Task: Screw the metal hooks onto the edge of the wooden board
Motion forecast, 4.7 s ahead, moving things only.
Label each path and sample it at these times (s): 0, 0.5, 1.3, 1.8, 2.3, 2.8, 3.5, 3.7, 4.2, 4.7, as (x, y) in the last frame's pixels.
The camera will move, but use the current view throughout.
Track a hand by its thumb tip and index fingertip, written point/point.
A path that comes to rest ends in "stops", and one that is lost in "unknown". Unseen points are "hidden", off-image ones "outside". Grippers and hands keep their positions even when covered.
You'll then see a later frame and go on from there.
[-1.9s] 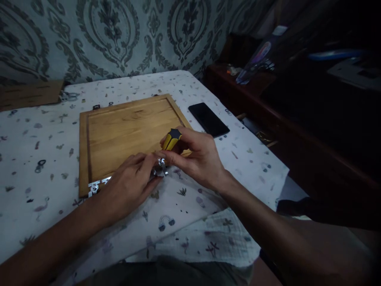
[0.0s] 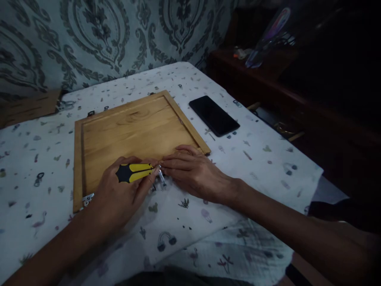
yellow and black screwdriver: (139, 171) (139, 171) (139, 173) (131, 158) (130, 146) (134, 149) (133, 150) (135, 151) (139, 147) (145, 151)
left hand: (157, 168)/(156, 168) (157, 169)/(156, 170) (156, 170)/(156, 171) (156, 163)/(155, 161) (153, 152)/(153, 152) (152, 156)/(148, 152) (153, 156)/(148, 156) (153, 157)/(148, 156) (157, 154)/(153, 145) unknown
right hand: (170, 173)/(161, 173) (168, 183)/(159, 173) (159, 191)/(153, 168) stops

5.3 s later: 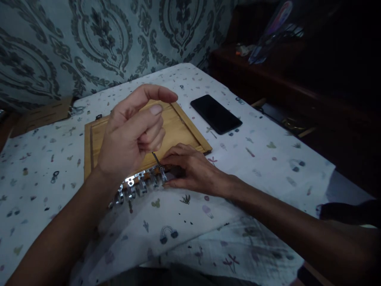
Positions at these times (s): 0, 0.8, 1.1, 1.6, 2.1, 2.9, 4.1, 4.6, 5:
yellow and black screwdriver: (154, 154) (151, 154) (149, 155) (144, 152) (151, 158) (151, 158) (144, 145) stops
left hand: (165, 102)/(173, 102) (163, 98)/(169, 106) (159, 102)/(166, 108) (147, 98)/(155, 103) (147, 106)/(160, 110) (160, 98)/(166, 107) (142, 88)/(164, 118) (141, 97)/(162, 116) (147, 98)/(165, 117)

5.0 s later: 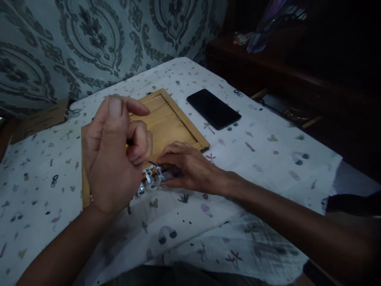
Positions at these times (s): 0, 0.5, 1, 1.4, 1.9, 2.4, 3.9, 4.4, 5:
yellow and black screwdriver: (132, 148) (149, 163) (148, 160) (148, 162) (126, 172) hidden (110, 127) (118, 140) (130, 159)
left hand: (130, 97)/(148, 116) (140, 101)/(160, 118) (141, 100)/(157, 116) (146, 105)/(151, 116) (124, 96)/(138, 120) (109, 90)/(125, 120) (121, 97)/(138, 113) (136, 102)/(151, 125) (131, 95)/(147, 111)

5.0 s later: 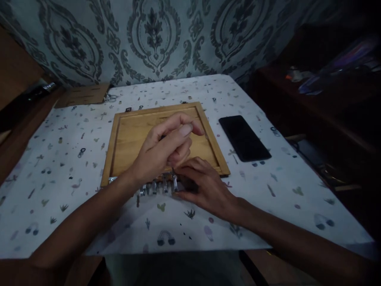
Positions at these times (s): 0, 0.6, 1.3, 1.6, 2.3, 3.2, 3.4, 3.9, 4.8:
yellow and black screwdriver: (173, 170) hidden hidden hidden hidden (199, 157) (197, 156) (194, 158) (191, 162)
left hand: (195, 120)/(202, 135) (186, 118)/(204, 132) (195, 122)/(205, 137) (201, 124)/(210, 137) (199, 124)/(208, 141) (213, 129)/(210, 146) (213, 125)/(207, 145) (185, 115)/(198, 142) (195, 127)/(208, 138)

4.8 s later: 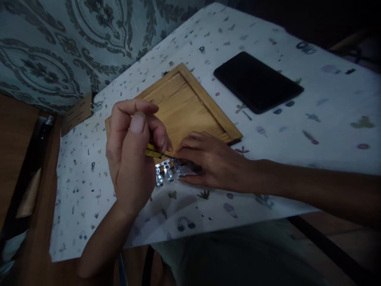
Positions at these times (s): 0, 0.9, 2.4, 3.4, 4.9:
yellow and black screwdriver: (152, 153) (142, 147) (126, 157) (140, 156) (132, 154)
left hand: (142, 107)/(160, 116) (138, 100)/(160, 124) (148, 126)/(169, 141) (135, 103)/(160, 131) (138, 119)/(138, 126)

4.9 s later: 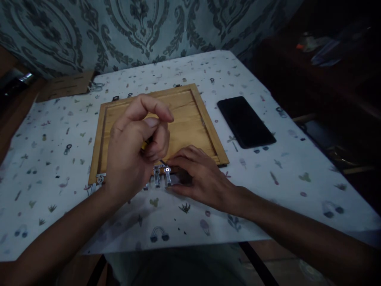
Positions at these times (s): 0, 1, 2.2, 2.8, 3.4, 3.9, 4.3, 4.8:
yellow and black screwdriver: (148, 148) (164, 154) hidden hidden (156, 146) (167, 144) (155, 150) hidden
left hand: (164, 115)/(168, 123) (190, 121)/(196, 132) (178, 119)/(186, 130) (180, 123)/(192, 133) (198, 142)/(218, 159) (194, 142)/(208, 136) (194, 135)/(205, 136) (181, 116)/(208, 130)

